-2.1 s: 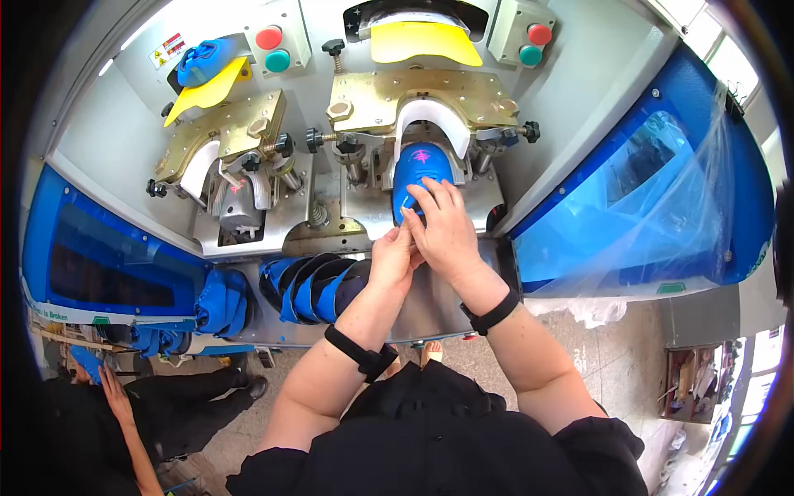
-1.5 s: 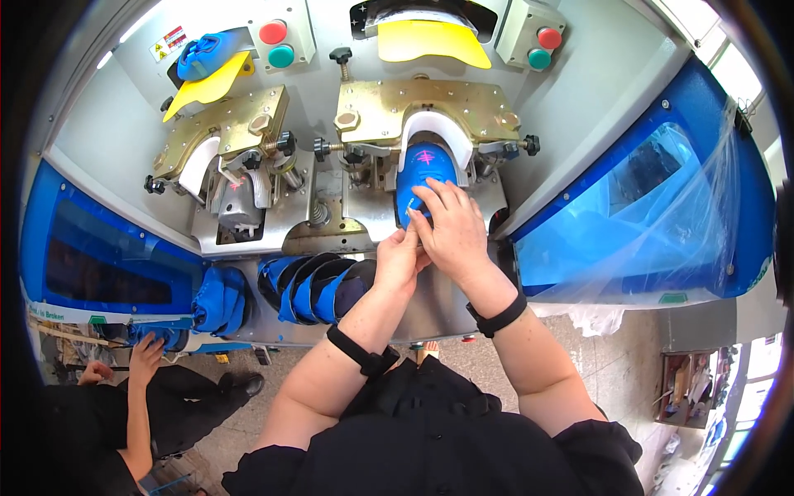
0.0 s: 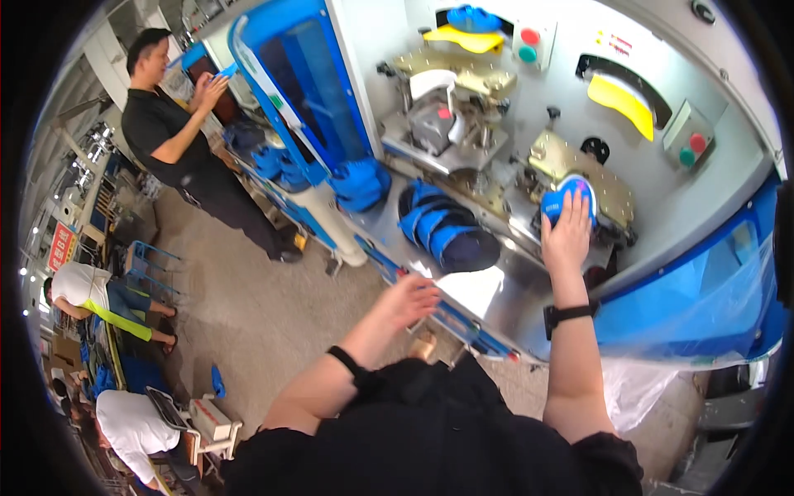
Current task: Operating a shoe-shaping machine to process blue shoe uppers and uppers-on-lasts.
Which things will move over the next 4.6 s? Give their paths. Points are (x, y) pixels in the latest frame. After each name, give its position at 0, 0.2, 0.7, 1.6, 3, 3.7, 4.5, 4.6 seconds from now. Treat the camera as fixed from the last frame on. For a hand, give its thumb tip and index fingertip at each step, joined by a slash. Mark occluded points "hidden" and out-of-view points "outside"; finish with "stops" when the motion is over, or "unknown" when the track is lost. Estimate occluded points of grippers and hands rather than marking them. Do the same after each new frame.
blue laced shoe upper: (474, 19) (474, 19) (474, 19) (474, 19) (474, 19) (428, 101) (432, 127) (431, 127)
blue laced shoe upper: (464, 247) (464, 247) (464, 247) (483, 211) (623, 92) stops
left hand: (417, 274)/(430, 281) (368, 305)/(378, 309) (373, 242)/(380, 249) (452, 179)/(475, 188) (417, 164)/(434, 174) (396, 148)/(416, 152) (416, 148)/(430, 157) (416, 147)/(430, 158)
right hand: (548, 217)/(571, 192) (548, 224)/(573, 196) (499, 180)/(514, 176) (462, 245)/(482, 244) (601, 100)/(600, 83) (408, 145)/(419, 136) (412, 142)/(419, 128) (413, 142)/(419, 127)

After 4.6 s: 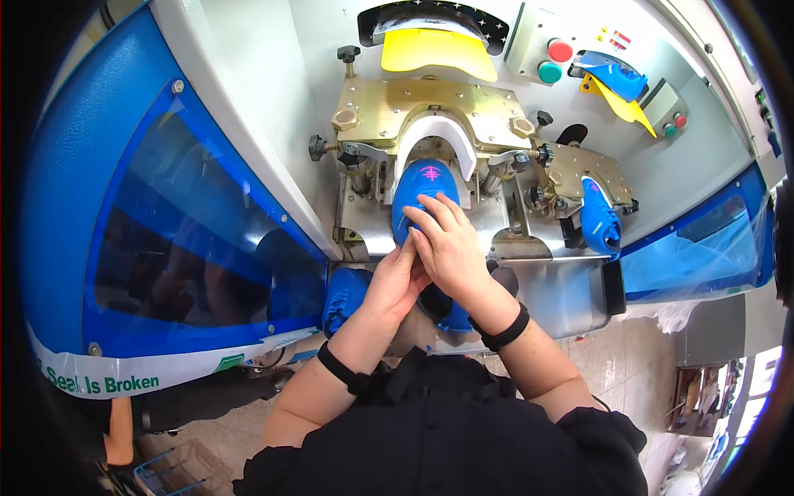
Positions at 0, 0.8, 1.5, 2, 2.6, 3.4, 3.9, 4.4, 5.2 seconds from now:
blue laced shoe upper: (457, 310) (457, 310) (457, 310) (457, 310) (515, 232) (428, 20) (443, 23) stops
left hand: (407, 232)/(425, 232) (403, 235)/(420, 242) (397, 244)/(415, 250) (415, 271)/(441, 298) (507, 254)/(511, 227) (361, 288)/(385, 270) (402, 247)/(439, 243) (431, 268)/(469, 262) (695, 453)/(700, 421)
right hand: (414, 234)/(411, 209) (408, 237)/(411, 211) (410, 248)/(413, 218) (489, 299)/(493, 301) (578, 309)/(589, 289) (438, 30)/(449, 12) (499, 116)/(512, 102) (529, 143)/(532, 132) (596, 313)/(596, 308)

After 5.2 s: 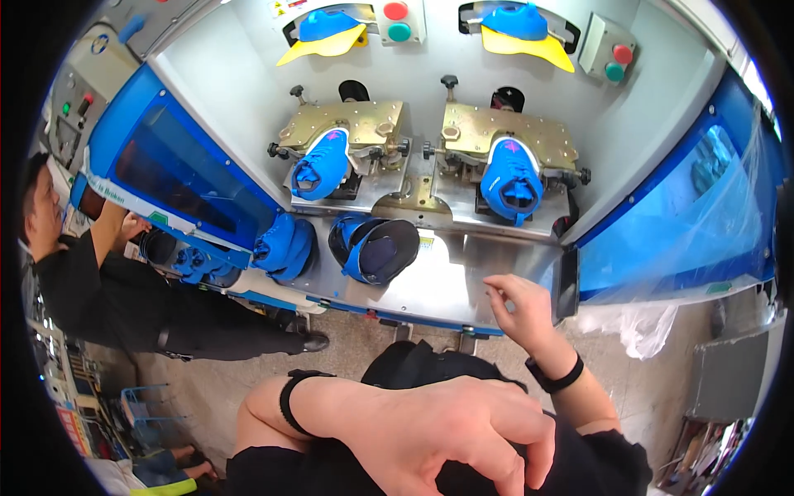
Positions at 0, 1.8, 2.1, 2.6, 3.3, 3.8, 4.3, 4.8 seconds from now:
left hand: outside (274, 277)/(284, 272) (299, 277)/(306, 273) (327, 316)/(325, 310) (324, 343)/(326, 337) (294, 320)/(301, 315) (266, 274)/(278, 271) (273, 202)/(283, 197)
right hand: (491, 291)/(488, 284) (510, 22)/(535, 16) (525, 19)/(551, 20) (516, 17)/(536, 14) (515, 14)/(533, 12) unknown

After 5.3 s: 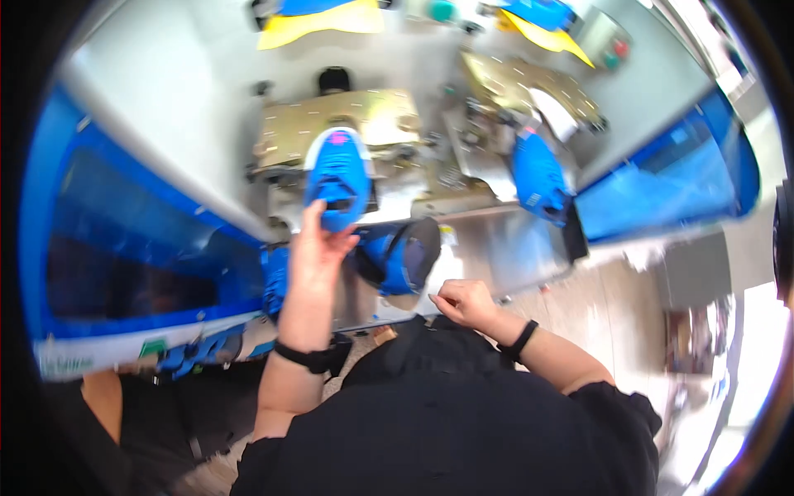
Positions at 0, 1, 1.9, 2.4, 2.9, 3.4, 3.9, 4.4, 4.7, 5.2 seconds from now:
blue laced shoe upper: (540, 174) (506, 252) (275, 301) (272, 293) (272, 293) (272, 293) (272, 293) (272, 293) hidden hidden
blue laced shoe upper: (337, 180) (337, 180) (337, 180) (337, 180) (337, 180) (334, 176) (332, 180) (331, 177) (284, 288) (260, 305)
left hand: (316, 202)/(328, 207) (423, 303)/(414, 283) (290, 323)/(262, 318) (276, 335)/(230, 328) (313, 264)/(323, 256) (318, 186)/(333, 190) (312, 195)/(329, 204) (311, 195)/(328, 200) (264, 313)/(285, 304) (261, 324)/(267, 322)
right hand: (445, 289)/(452, 293) (512, 270)/(500, 246) (312, 324)/(281, 282) (358, 265)/(363, 256) (419, 334)/(417, 329) (417, 272)/(410, 269) (381, 288)/(376, 271) (414, 339)/(415, 336) (423, 324)/(421, 328) (302, 320)/(283, 273)

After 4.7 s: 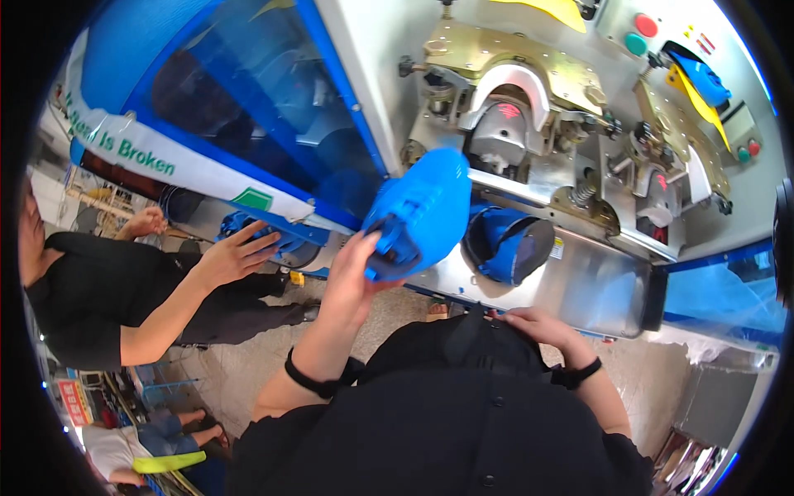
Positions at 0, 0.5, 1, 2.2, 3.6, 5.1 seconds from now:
blue laced shoe upper: (417, 215) (384, 221) stops
blue laced shoe upper: outside outside outside outside (478, 169) (494, 126)
left hand: (377, 231)/(398, 234) (356, 244)/(360, 246) (399, 254)/(390, 248) (434, 201)/(433, 206) (492, 195)/(504, 193) (465, 158)/(484, 166)
right hand: (500, 318)/(494, 321) (400, 258)/(405, 206) (516, 37)/(516, 6) (615, 21)/(648, 40) (498, 217)/(507, 198) (473, 153)/(492, 130)

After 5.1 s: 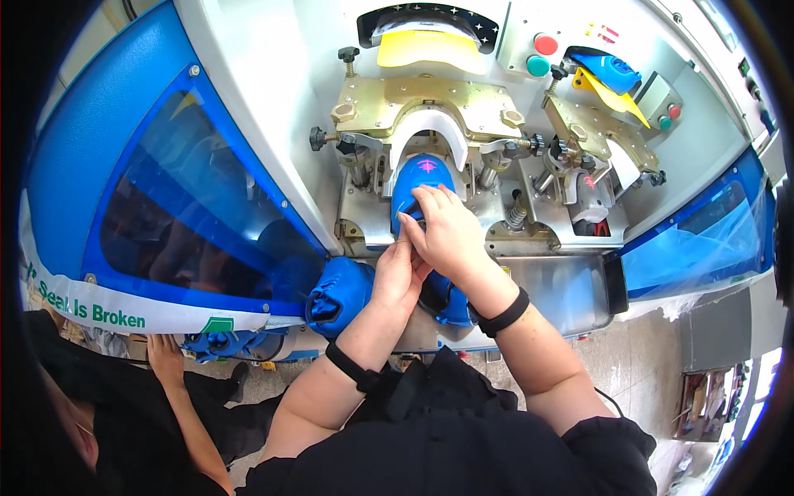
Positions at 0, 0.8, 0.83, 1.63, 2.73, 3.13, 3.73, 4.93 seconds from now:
blue laced shoe upper: (421, 188) (420, 188) (421, 189) (427, 194) (422, 187) (420, 192) (421, 195) (467, 189)
blue laced shoe upper: (453, 306) (453, 306) (453, 306) (453, 306) (453, 306) (453, 306) (453, 306) (441, 269)
left hand: (400, 223)/(420, 225) (399, 224)/(418, 227) (399, 224)/(418, 227) (418, 222)/(436, 230) (403, 223)/(420, 231) (399, 233)/(416, 236) (393, 223)/(409, 230) (400, 299)/(412, 245)
right hand: (406, 218)/(420, 190) (404, 220)/(420, 191) (404, 220)/(420, 191) (425, 215)/(433, 188) (410, 218)/(421, 191) (407, 234)/(422, 194) (438, 230)/(437, 204) (510, 326)/(505, 321)

